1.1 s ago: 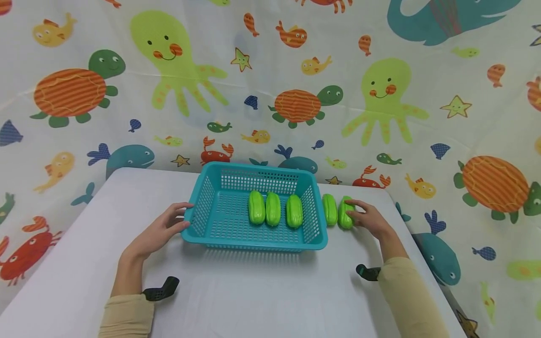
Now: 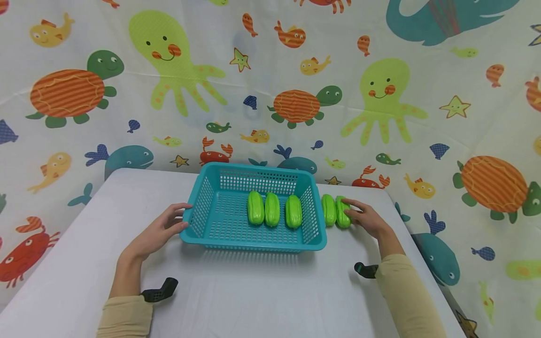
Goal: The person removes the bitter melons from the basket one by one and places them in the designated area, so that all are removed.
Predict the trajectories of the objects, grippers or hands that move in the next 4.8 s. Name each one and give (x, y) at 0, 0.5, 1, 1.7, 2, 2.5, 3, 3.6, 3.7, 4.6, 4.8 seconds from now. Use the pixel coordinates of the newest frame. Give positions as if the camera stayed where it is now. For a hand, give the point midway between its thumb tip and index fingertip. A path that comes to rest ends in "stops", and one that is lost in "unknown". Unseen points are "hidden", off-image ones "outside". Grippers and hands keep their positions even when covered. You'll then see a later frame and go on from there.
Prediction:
right hand: (339, 206) (346, 199) (349, 180) (325, 165) (316, 162) (304, 143) (275, 152) (257, 166) (254, 169) (246, 185) (246, 189)

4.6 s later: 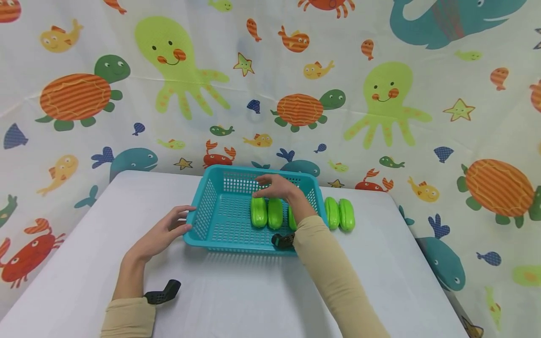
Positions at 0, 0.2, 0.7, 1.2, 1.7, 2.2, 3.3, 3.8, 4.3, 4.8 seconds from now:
green toy bitter melon: (259, 211) (259, 211) (259, 211) (257, 211) (249, 211) (244, 208) (235, 209) stops
right hand: (249, 188) (249, 192) (247, 196) (245, 200) (240, 202) (234, 202) (227, 202) stops

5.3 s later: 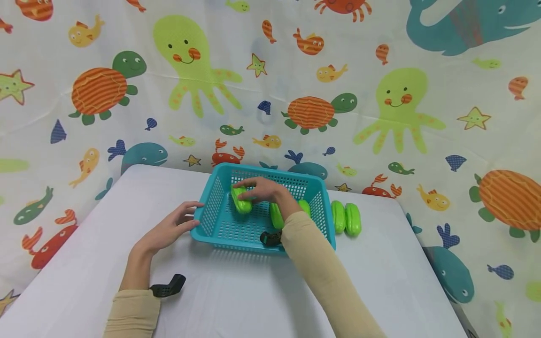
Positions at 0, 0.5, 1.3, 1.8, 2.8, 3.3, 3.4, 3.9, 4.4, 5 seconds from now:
green toy bitter melon: (241, 199) (255, 189) (292, 182) (338, 189) (374, 217) (371, 222) stops
right hand: (230, 194) (241, 184) (281, 176) (333, 183) (369, 210) (365, 216) stops

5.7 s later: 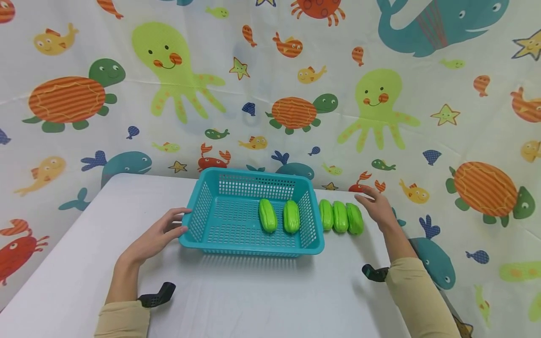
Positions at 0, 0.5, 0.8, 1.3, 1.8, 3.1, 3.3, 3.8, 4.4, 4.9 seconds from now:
green toy bitter melon: (267, 215) (267, 215) (267, 215) (267, 215) (267, 215) (267, 215) (267, 215) (267, 216) (257, 213) (252, 210)
right hand: (355, 191) (337, 172) (320, 166) (292, 161) (266, 172) (257, 198) (257, 203) (255, 210) (247, 208) (240, 206)

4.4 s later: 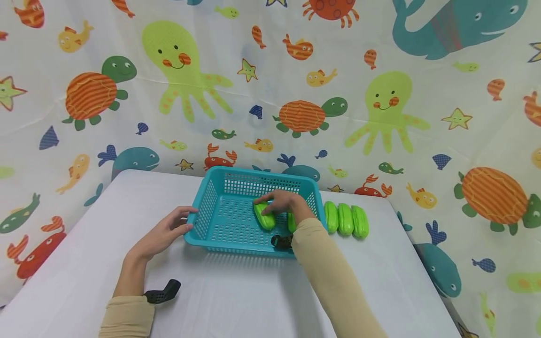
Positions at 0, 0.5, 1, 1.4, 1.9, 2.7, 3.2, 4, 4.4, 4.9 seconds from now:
green toy bitter melon: (264, 215) (259, 211) (251, 210) (246, 209) (243, 206) (253, 188) (262, 180) (312, 193) (334, 211) (351, 241)
right hand: (253, 210) (246, 207) (238, 204) (234, 204) (233, 199) (245, 182) (255, 173) (306, 185) (331, 201) (345, 232)

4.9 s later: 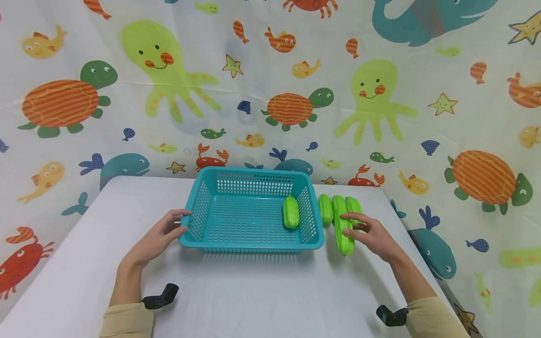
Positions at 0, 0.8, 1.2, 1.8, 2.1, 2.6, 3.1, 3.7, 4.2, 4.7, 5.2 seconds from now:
green toy bitter melon: (344, 234) (341, 247) (341, 246) (340, 246) (341, 247) (338, 247) (338, 247) (338, 247) (338, 247) hidden hidden
right hand: (338, 225) (334, 239) (334, 238) (334, 237) (334, 238) (343, 233) (346, 206) (333, 176) (292, 162) (275, 178) (274, 192)

